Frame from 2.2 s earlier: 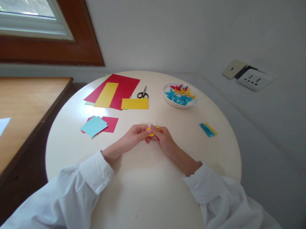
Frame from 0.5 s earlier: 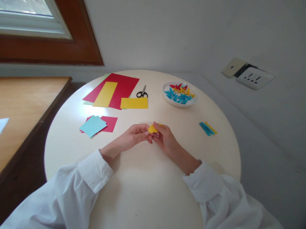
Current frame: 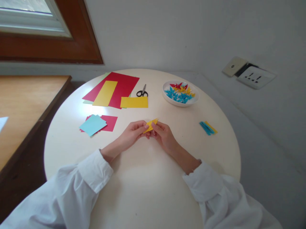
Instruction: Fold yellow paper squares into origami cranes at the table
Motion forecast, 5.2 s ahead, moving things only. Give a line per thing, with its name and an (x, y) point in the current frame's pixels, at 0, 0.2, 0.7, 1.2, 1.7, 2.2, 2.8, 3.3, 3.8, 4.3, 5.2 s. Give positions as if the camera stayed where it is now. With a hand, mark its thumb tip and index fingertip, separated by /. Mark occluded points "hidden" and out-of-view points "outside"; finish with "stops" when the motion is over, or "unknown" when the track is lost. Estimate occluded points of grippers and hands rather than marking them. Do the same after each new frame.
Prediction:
partly folded yellow origami paper: (151, 125) (150, 122) (154, 119) (147, 124) stops
left hand: (151, 127)/(151, 133) (149, 124)/(149, 130) (149, 123)/(147, 126) (149, 125)/(151, 127) (147, 122)/(149, 125) (147, 122)/(150, 122) (149, 124)/(147, 124) (149, 124)/(147, 125) (149, 124)/(146, 125) (149, 124)/(146, 125) (149, 125)/(143, 126)
right hand: (151, 123)/(154, 132) (150, 124)/(152, 127) (154, 122)/(156, 124) (149, 128)/(149, 129) (149, 128)/(148, 126) stops

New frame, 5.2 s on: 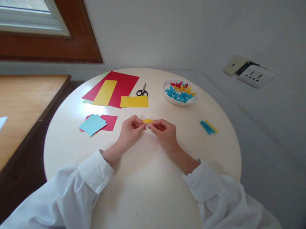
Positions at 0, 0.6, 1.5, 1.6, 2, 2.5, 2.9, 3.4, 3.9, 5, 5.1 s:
right hand: (148, 125)/(150, 125) (148, 125)/(152, 124) (147, 127)/(151, 121) (147, 128)/(150, 120) (147, 127)/(151, 121) (149, 125)/(150, 122) (150, 124)/(151, 123) (147, 127)/(148, 129) (147, 129)/(147, 123) (150, 124)/(151, 116) (149, 125)/(149, 117)

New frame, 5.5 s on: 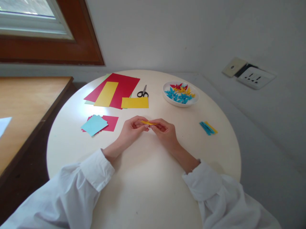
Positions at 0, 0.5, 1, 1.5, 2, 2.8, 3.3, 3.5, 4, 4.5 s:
left hand: (150, 126)/(148, 122) (150, 126)/(148, 122) (151, 124)/(148, 124) (149, 124)/(147, 124) (149, 125)/(146, 125) (149, 125)/(146, 125) (148, 125)/(142, 122) (148, 126)/(144, 118) (146, 125)/(146, 128) (146, 125)/(144, 130)

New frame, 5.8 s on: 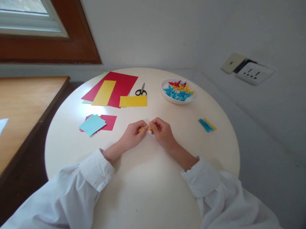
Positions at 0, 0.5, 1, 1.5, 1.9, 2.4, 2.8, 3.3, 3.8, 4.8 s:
partly folded yellow origami paper: (148, 128) (148, 126) (148, 121) stops
left hand: (148, 127)/(146, 133) (147, 124)/(146, 130) (145, 122)/(148, 126) (148, 124)/(149, 127) (147, 123)/(143, 120) (145, 122)/(145, 123) (144, 121)/(144, 120) stops
right hand: (149, 122)/(151, 128) (151, 120)/(150, 124) (147, 125)/(149, 125) (146, 125)/(150, 124) stops

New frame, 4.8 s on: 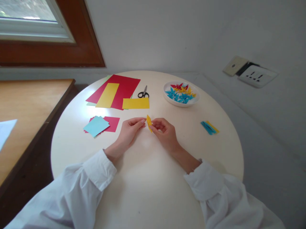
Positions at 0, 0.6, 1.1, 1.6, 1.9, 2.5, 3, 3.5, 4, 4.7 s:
left hand: (146, 121)/(147, 121) (148, 124)/(149, 124) (148, 124)/(147, 126) (148, 124)/(147, 126) (149, 125)/(148, 126) (149, 127)/(148, 130) (150, 126)/(149, 128) (148, 125)/(148, 127) (148, 125)/(148, 128) (148, 128)/(147, 130)

